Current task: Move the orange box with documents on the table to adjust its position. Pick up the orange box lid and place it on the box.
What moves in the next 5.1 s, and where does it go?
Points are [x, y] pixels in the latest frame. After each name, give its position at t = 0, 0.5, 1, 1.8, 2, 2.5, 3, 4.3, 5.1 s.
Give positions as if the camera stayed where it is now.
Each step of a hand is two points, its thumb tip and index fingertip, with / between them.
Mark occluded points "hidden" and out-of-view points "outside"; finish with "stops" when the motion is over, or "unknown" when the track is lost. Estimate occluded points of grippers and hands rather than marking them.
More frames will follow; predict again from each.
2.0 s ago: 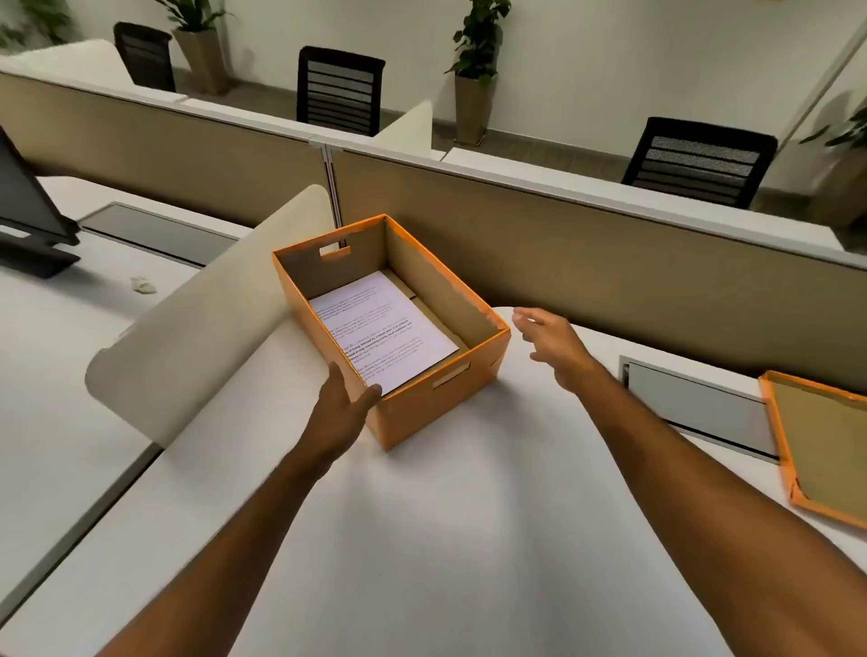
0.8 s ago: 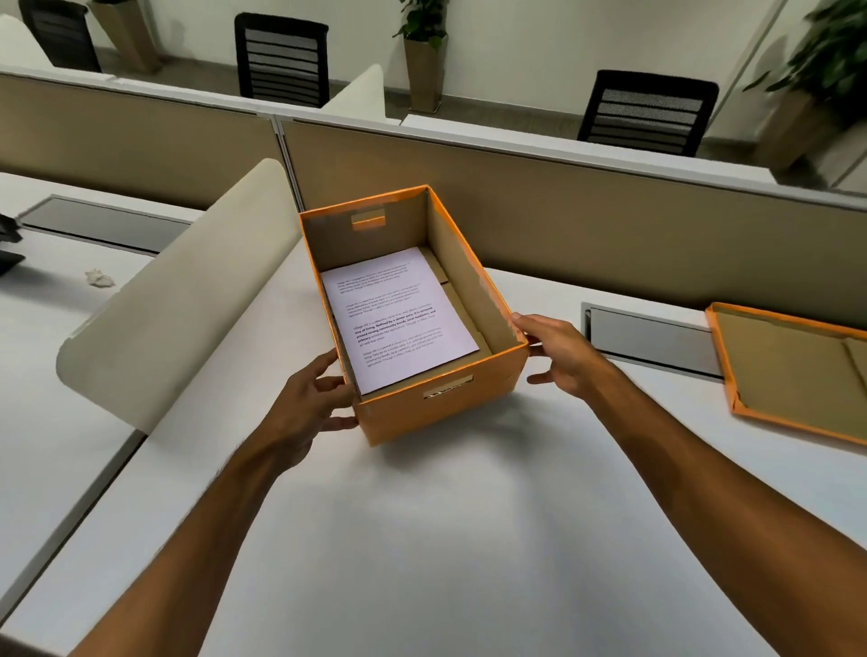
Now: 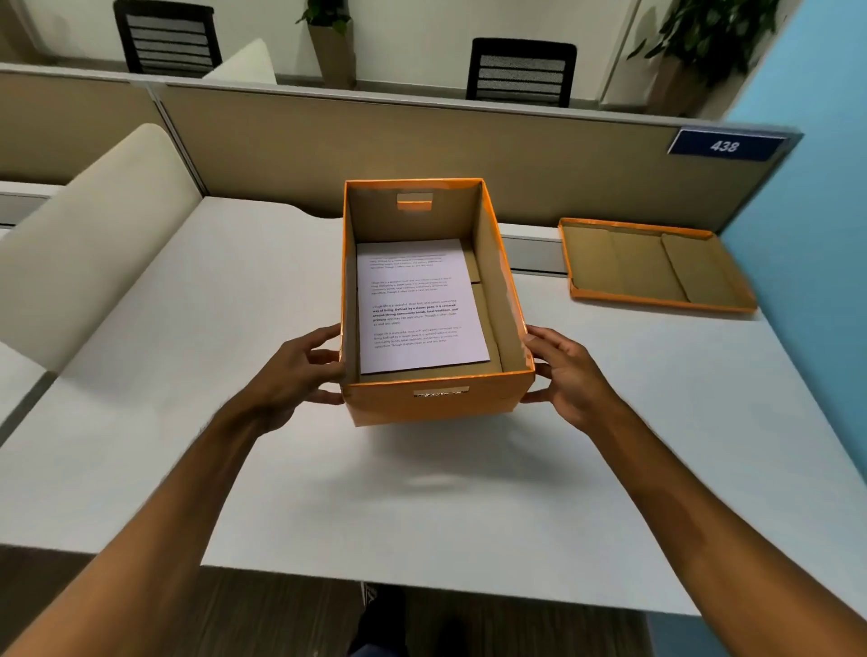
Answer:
orange cardboard box: [431, 305] [481, 373] [470, 413] [475, 464] stops
orange box lid: [654, 265] [654, 265] [654, 265] [654, 265] [654, 265] [654, 265] [654, 265] [642, 269] [613, 247]
left hand: [352, 369]/[353, 324] [389, 429]/[391, 381] [376, 464]/[378, 413] [406, 450]/[371, 390] [447, 430]/[429, 373] [635, 353]/[619, 310] [657, 287]/[631, 268] [605, 268]/[581, 258] [647, 283]/[613, 287]
right hand: [528, 334]/[517, 326] [579, 415]/[564, 403] [568, 465]/[557, 446] [581, 462]/[573, 448] [603, 452]/[594, 438] [706, 396]/[695, 385] [752, 319]/[744, 313] [762, 303]/[761, 297] [727, 335]/[741, 315]

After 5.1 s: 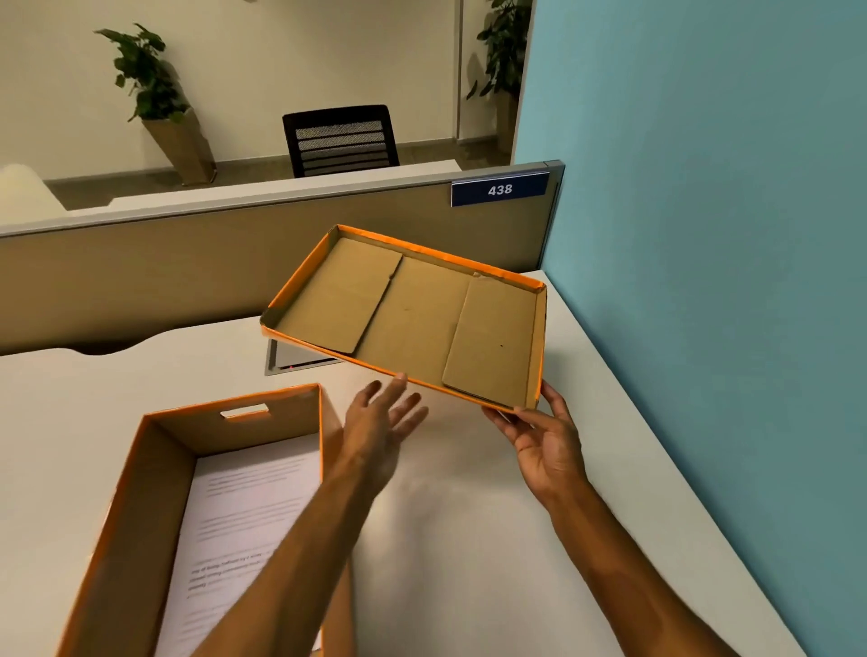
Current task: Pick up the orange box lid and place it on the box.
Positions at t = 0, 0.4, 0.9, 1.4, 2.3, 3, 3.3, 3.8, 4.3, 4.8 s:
orange box lid: [413, 318] [348, 366] [254, 428] [221, 474] [147, 475] outside [59, 438] [144, 516] [176, 574] [202, 580]
left hand: [407, 379]/[394, 380] [350, 442]/[343, 425] [164, 517]/[181, 483] [25, 583]/[78, 551] outside outside outside outside outside outside
right hand: [509, 411]/[527, 378] [438, 496]/[467, 447] [465, 458]/[479, 437] [419, 515]/[408, 488] [352, 610]/[348, 580] outside outside/[106, 476] [232, 629]/[260, 544] [254, 632]/[297, 572] [285, 621]/[314, 581]

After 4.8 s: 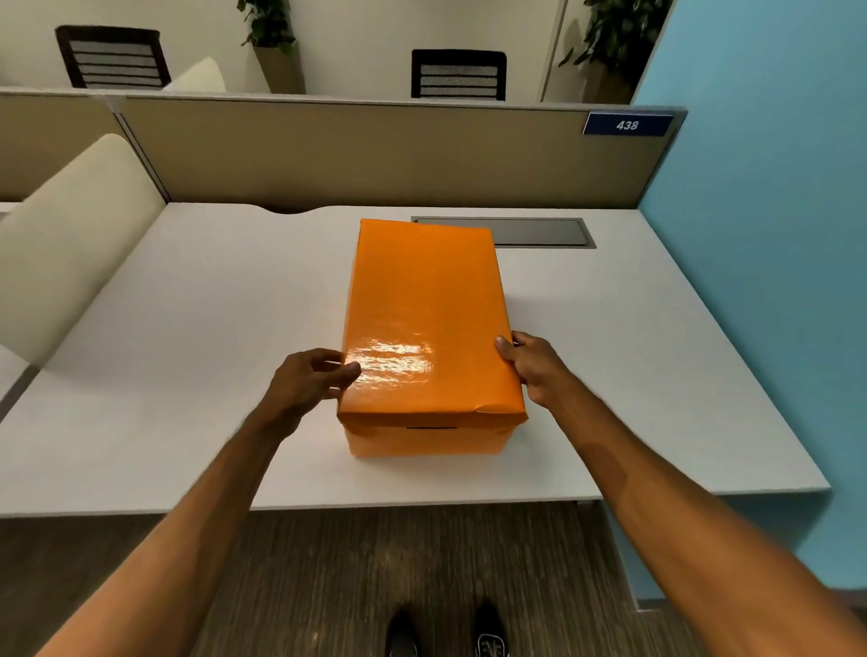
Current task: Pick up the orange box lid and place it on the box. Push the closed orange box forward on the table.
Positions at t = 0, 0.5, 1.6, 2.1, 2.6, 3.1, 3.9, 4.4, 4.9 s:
orange cardboard box: [431, 436] [431, 436] [431, 436] [431, 436] [425, 413] [422, 411] [335, 368] [291, 343] [255, 315]
orange box lid: [429, 320] [428, 322] [428, 330] [429, 332] [429, 319] [429, 319] [294, 276] [205, 244] [173, 213]
left hand: [359, 365]/[351, 359] [360, 367]/[346, 348] [368, 249]/[364, 263] [370, 252]/[358, 259] [370, 292]/[354, 278] [367, 295]/[354, 279] [223, 240]/[218, 240] [129, 216]/[131, 211] [109, 191]/[114, 188]
right hand: [496, 337]/[499, 335] [497, 336]/[504, 332] [484, 239]/[483, 251] [485, 241]/[484, 253] [491, 285]/[493, 277] [495, 294]/[496, 288] [363, 254]/[379, 245] [266, 223]/[285, 215] [225, 194]/[245, 190]

